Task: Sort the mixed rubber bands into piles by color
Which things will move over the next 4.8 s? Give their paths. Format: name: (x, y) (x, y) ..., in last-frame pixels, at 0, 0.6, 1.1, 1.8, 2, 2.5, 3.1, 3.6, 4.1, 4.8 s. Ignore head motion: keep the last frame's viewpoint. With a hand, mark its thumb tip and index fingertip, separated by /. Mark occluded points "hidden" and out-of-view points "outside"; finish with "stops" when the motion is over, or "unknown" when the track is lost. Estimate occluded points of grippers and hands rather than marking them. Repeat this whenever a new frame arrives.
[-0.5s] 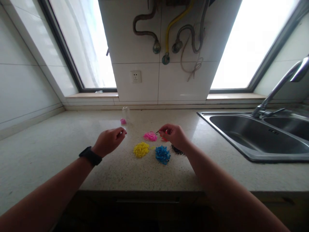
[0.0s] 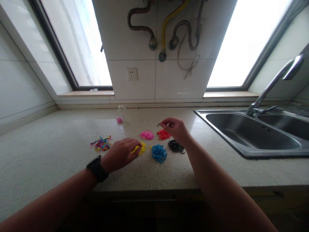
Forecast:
black rubber band: (158, 125) (157, 125) (157, 126) (159, 126) (160, 125) (160, 126) (161, 126) (161, 125) (165, 122) (168, 119)
yellow rubber band: (150, 147) (150, 147) (150, 149) (146, 144) (148, 139) (138, 130) (134, 129) hidden hidden hidden
left hand: (141, 149)/(141, 148) (148, 148)/(148, 147) (147, 150)/(148, 149) (146, 144)/(145, 144) (146, 139)/(146, 141) (137, 133)/(136, 137) (134, 131)/(133, 134) (132, 143)/(132, 143) (132, 143)/(131, 144) (131, 142)/(130, 144)
right hand: (161, 125)/(161, 125) (160, 125)/(159, 125) (159, 126)/(159, 126) (161, 126)/(161, 126) (163, 126)/(162, 126) (162, 126)/(162, 126) (162, 126)/(163, 126) (163, 125)/(163, 126) (166, 122)/(166, 123) (169, 121)/(168, 121)

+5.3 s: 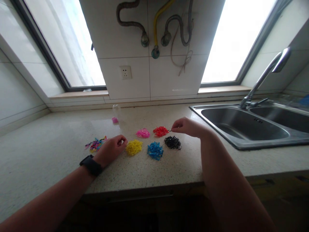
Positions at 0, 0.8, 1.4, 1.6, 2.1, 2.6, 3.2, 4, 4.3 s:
blue rubber band: hidden hidden hidden hidden hidden hidden hidden (98, 136) (112, 130)
left hand: (127, 142)/(126, 144) (128, 142)/(126, 144) (129, 145)/(128, 147) (127, 143)/(126, 145) (96, 135)/(96, 135) (93, 138)/(95, 137) (95, 139)/(95, 140) (97, 137)/(97, 138) (110, 133)/(110, 135)
right hand: (172, 131)/(173, 132) (177, 127)/(179, 130) (173, 123)/(173, 126) stops

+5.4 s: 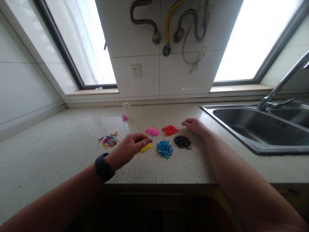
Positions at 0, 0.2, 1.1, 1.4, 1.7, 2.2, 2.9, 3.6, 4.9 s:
blue rubber band: (152, 138) (157, 143) hidden hidden hidden hidden hidden hidden hidden
red rubber band: hidden hidden hidden hidden hidden hidden (116, 139) (137, 134) (175, 125)
left hand: (152, 140)/(152, 144) (155, 146)/(155, 147) (157, 154)/(156, 154) (157, 156)/(158, 155) (157, 160)/(154, 162) (159, 180)/(151, 180) (160, 184)/(151, 182) (159, 184)/(151, 182) (158, 182)/(151, 183)
right hand: (182, 123)/(182, 125) (182, 123)/(182, 125) (182, 124)/(182, 126) (182, 124)/(182, 126) (182, 124)/(182, 126) (177, 121)/(176, 122) (124, 144)/(118, 142) (142, 136)/(137, 135) (175, 124)/(174, 123)

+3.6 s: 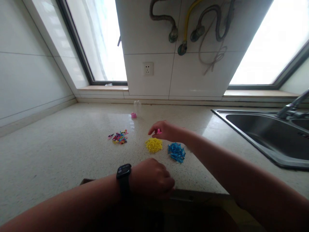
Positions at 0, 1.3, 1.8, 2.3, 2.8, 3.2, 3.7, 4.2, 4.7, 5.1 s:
red rubber band: (149, 134) (188, 128) (190, 129) (188, 128) (188, 128) hidden hidden hidden hidden hidden
right hand: (154, 137)/(149, 136) (190, 127)/(187, 125) (191, 126)/(188, 125) (190, 126)/(187, 125) (190, 128)/(189, 126) (188, 128)/(188, 127) (169, 145)/(161, 139) (163, 153)/(153, 150) (179, 135)/(172, 135) (201, 123)/(197, 123)

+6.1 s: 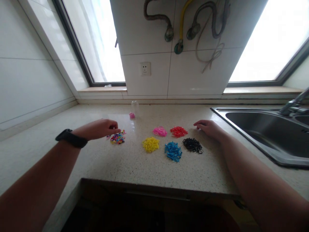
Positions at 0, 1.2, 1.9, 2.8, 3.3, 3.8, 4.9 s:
pink rubber band: hidden hidden hidden hidden (112, 133) (118, 126) (157, 145)
left hand: (121, 132)/(114, 134) (111, 135)/(109, 137) (112, 131)/(111, 132) (112, 134)/(112, 134) (113, 133)/(112, 133) (119, 126)/(118, 127) (157, 147)/(157, 147)
right hand: (197, 125)/(194, 126) (197, 125)/(194, 125) (197, 125)/(194, 125) (197, 125)/(194, 126) (197, 125)/(194, 125) (196, 125)/(193, 125) (161, 142)/(159, 141)

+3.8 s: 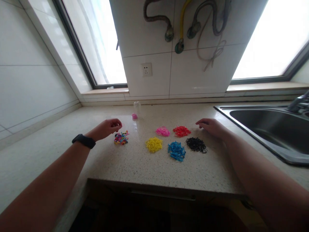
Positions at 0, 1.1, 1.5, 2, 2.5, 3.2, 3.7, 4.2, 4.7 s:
pink rubber band: (122, 127) (160, 145) (162, 145) (169, 134) (170, 131) (167, 131) hidden hidden hidden
left hand: (122, 127)/(121, 128) (161, 147)/(160, 147) (161, 148)/(160, 149) (151, 138)/(150, 139) (117, 126)/(116, 126) (117, 131)/(116, 131) stops
right hand: (199, 124)/(196, 125) (164, 143)/(162, 141) (165, 147)/(165, 146) (170, 134)/(171, 136) (171, 130)/(170, 132) (169, 130)/(168, 130) (178, 126)/(178, 127) (191, 123)/(190, 124) (193, 123)/(191, 125)

